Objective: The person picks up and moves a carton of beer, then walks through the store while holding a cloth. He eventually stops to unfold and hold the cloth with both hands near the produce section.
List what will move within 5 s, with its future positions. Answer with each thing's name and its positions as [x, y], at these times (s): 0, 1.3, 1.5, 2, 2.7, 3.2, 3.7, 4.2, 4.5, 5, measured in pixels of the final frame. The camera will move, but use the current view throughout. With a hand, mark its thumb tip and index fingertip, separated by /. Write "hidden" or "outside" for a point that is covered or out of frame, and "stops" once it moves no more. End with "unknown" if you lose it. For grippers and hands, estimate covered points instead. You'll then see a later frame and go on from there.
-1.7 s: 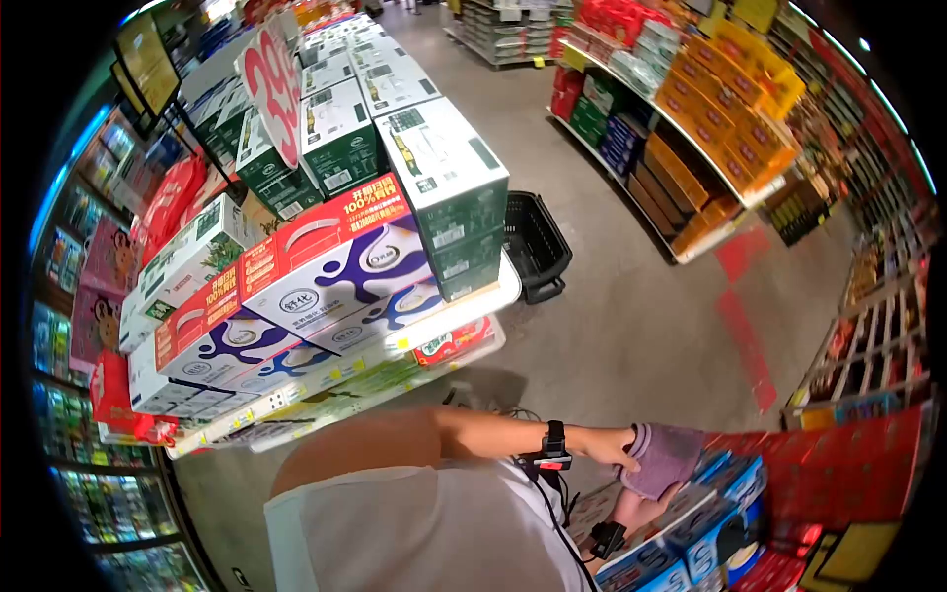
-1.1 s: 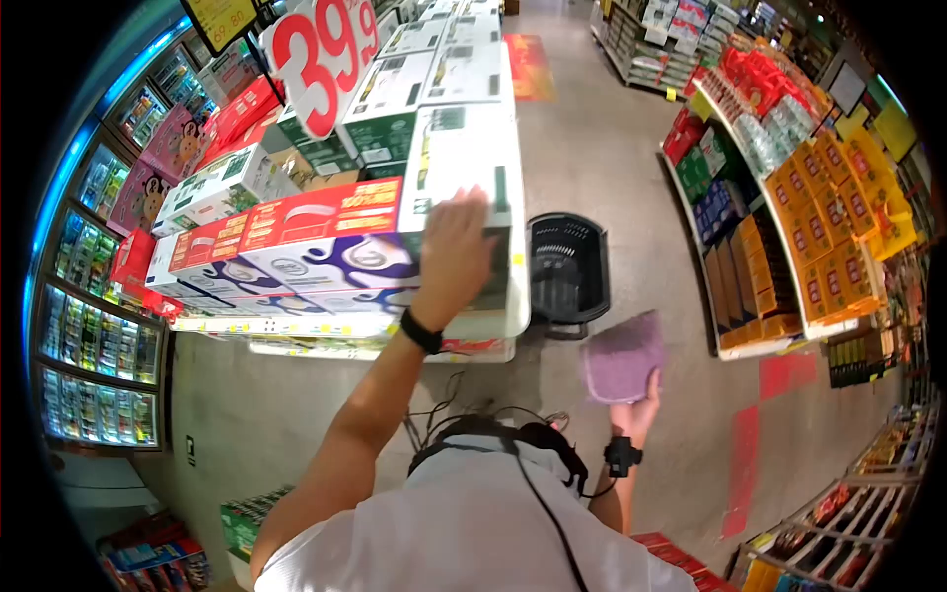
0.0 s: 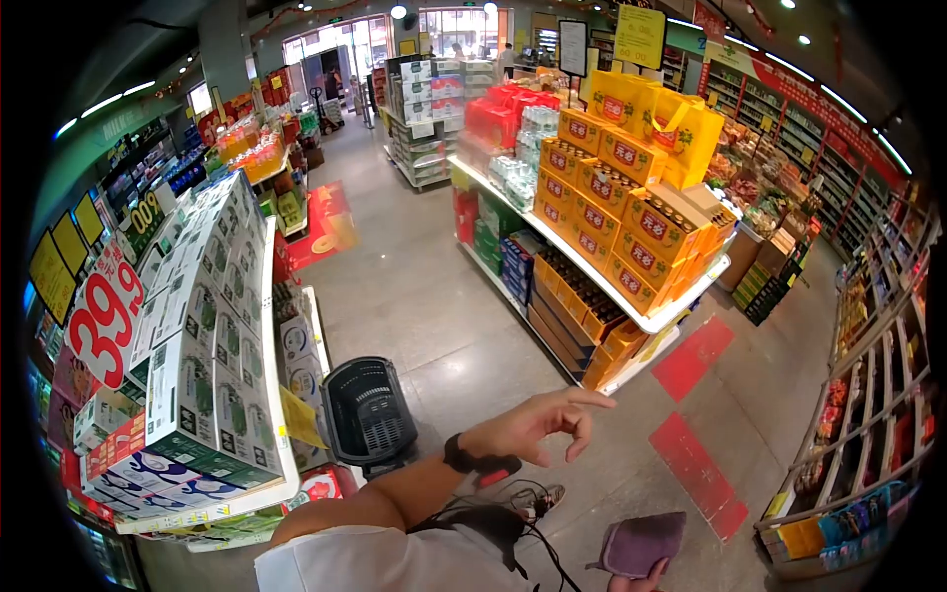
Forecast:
purple cloth: [644, 543] [845, 409] [844, 388] hidden hidden hidden [863, 274] [853, 256] [852, 248] [844, 234]
left hand: [551, 465]/[611, 396] [874, 305]/[879, 310] [857, 304]/[855, 302] [886, 266]/[894, 267] [879, 245]/[886, 244] [874, 234]/[882, 237] [865, 243]/[867, 247] [849, 234]/[850, 235] [847, 221]/[848, 223] [837, 212]/[837, 213]
right hand: [667, 558]/[663, 542] [857, 415]/[851, 409] [855, 393]/[849, 387] unknown

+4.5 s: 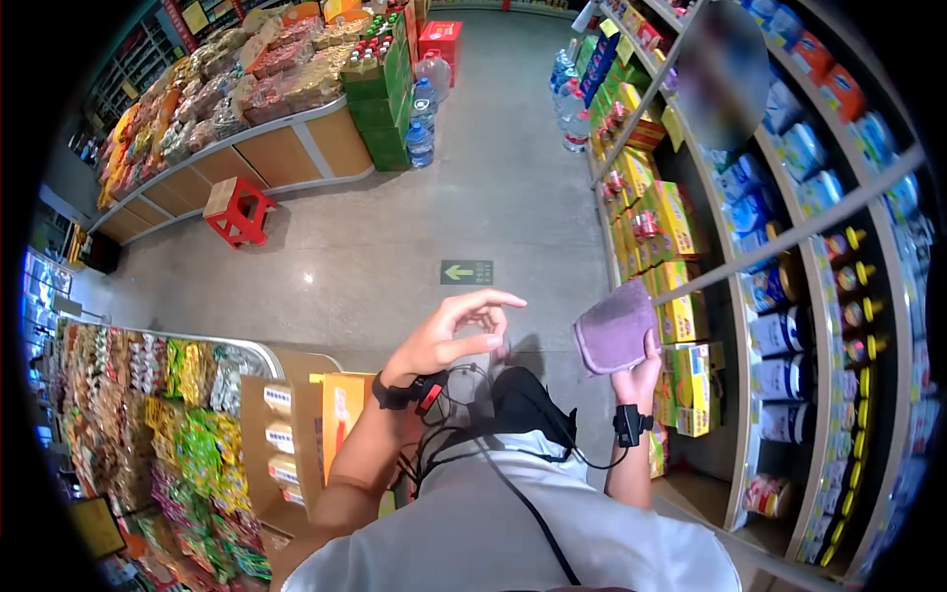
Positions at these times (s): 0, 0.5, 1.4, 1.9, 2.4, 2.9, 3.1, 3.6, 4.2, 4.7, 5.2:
purple cloth: [616, 329] [532, 122] [540, 31] outside outside outside outside outside [681, 8] [699, 22] [725, 36]
left hand: [502, 339]/[520, 302] [426, 92]/[432, 86] [483, 3]/[486, 6] outside outside outside outside outside outside [697, 4]/[696, 5] [718, 19]/[718, 20]
right hand: [646, 327]/[629, 311] [555, 114]/[542, 111] [554, 27]/[550, 28] outside outside outside outside outside [686, 9]/[686, 10] [705, 23]/[705, 25] [731, 37]/[730, 38]

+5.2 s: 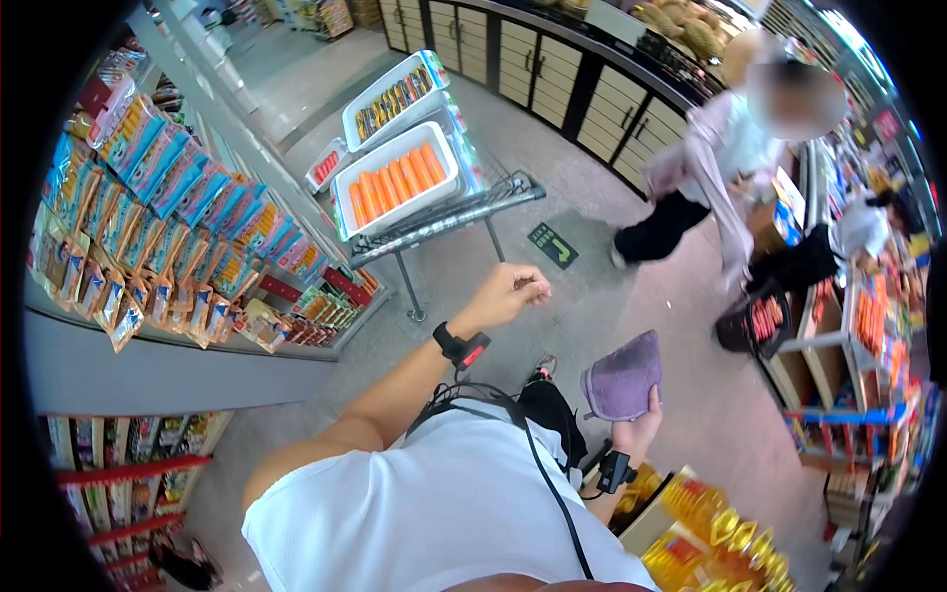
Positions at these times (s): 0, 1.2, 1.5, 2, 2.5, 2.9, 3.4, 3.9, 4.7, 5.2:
purple cloth: [623, 379] [636, 65] [583, 16] outside outside outside outside outside outside outside
left hand: [547, 283]/[546, 291] [574, 28]/[575, 32] [546, 7]/[546, 10] outside outside outside outside outside outside outside
right hand: [656, 382]/[646, 366] [647, 55]/[637, 58] [589, 7]/[581, 12] outside outside outside outside outside outside outside

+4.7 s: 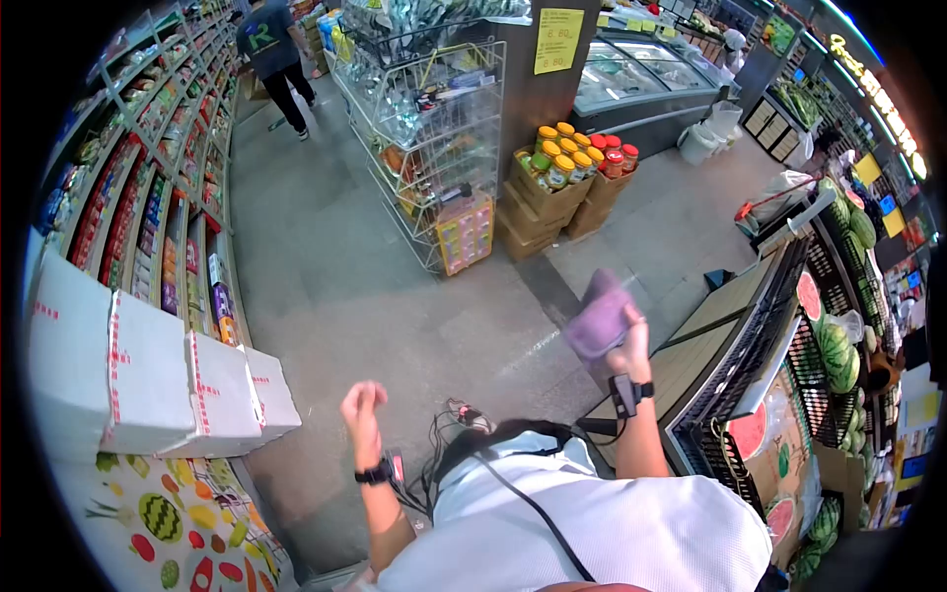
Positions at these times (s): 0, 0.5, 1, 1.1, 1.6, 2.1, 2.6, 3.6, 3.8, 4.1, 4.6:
purple cloth: [599, 318] [417, 218] [271, 129] [267, 128] [301, 88] [290, 63] [279, 62] [319, 21] [336, 17] [361, 2] outside
left hand: [372, 383]/[379, 389] [313, 225]/[316, 229] [204, 225]/[205, 228] [212, 210]/[214, 211] [232, 109]/[233, 112] [235, 132]/[233, 137] [245, 169]/[243, 172] [296, 34]/[297, 36] [317, 24]/[318, 26] [348, 5]/[350, 6] outside
right hand: [625, 300]/[610, 294] [433, 196]/[427, 198] [280, 115]/[276, 121] [276, 113]/[273, 119] [307, 77]/[307, 81] [296, 54]/[295, 56] [283, 55]/[283, 58] [324, 16]/[324, 18] [341, 13]/[342, 14] outside outside

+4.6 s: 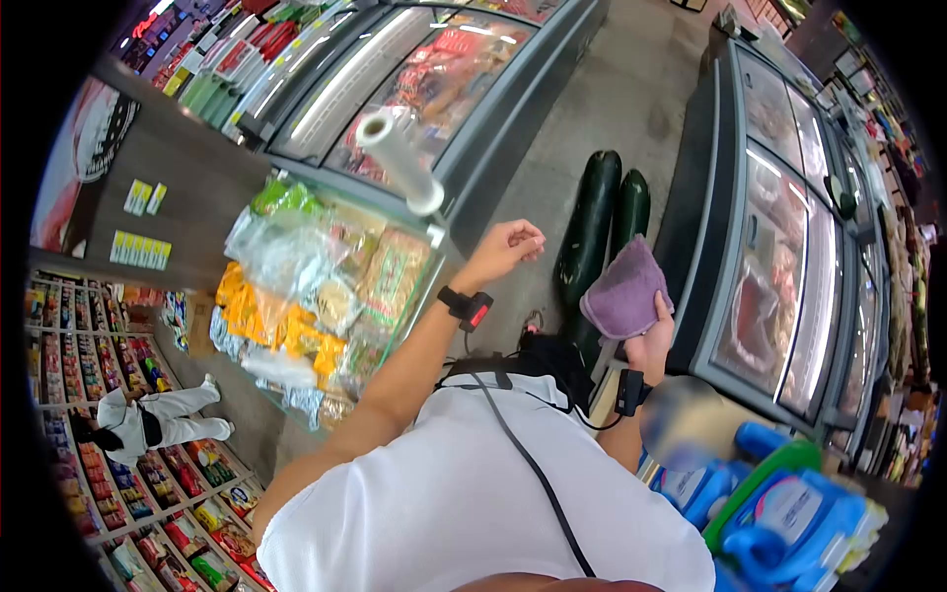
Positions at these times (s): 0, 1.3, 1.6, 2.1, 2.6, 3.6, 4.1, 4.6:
purple cloth: [626, 292] [688, 13] outside outside outside outside outside outside
left hand: [539, 237]/[542, 238] outside outside outside outside outside outside outside
right hand: [665, 270]/[655, 256] [702, 11]/[697, 13] outside outside outside outside outside outside

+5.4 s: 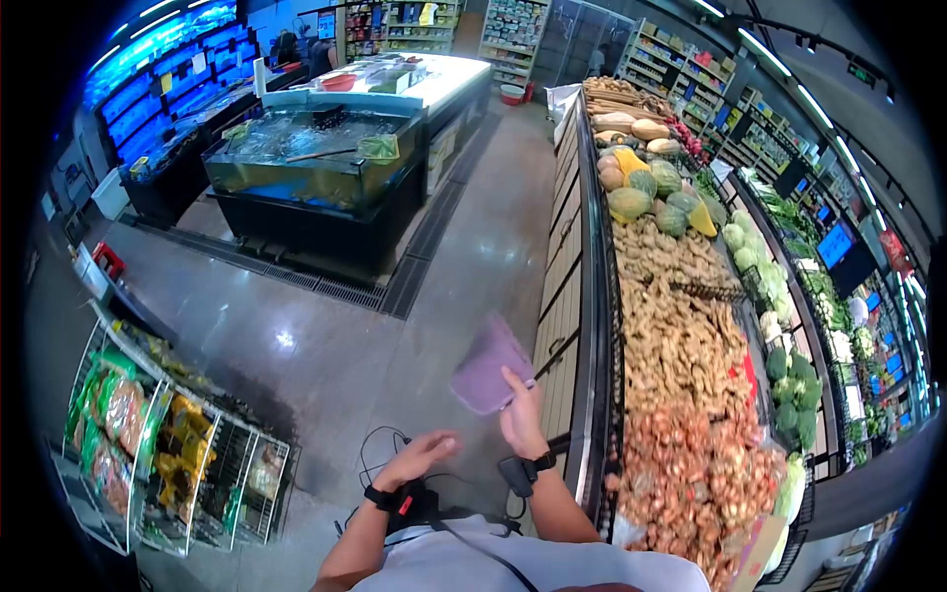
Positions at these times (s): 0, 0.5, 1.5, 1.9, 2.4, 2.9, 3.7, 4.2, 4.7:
purple cloth: [491, 367] [492, 227] [510, 112] [518, 99] [532, 81] [534, 73] [534, 60] [536, 59] [549, 60]
left hand: [452, 440]/[460, 435] [466, 237]/[473, 248] [498, 113]/[498, 112] [508, 94]/[510, 95] [522, 77]/[525, 80] [527, 74]/[529, 75] [527, 59]/[528, 60] [533, 54]/[534, 55] [550, 59]/[551, 60]
right hand: [507, 368]/[504, 357] [497, 226]/[502, 228] [524, 111]/[521, 113] [532, 102]/[529, 101] [543, 83]/[542, 83] [540, 69]/[540, 71] [544, 61]/[543, 60] [544, 66]/[545, 65] [552, 60]/[553, 60]

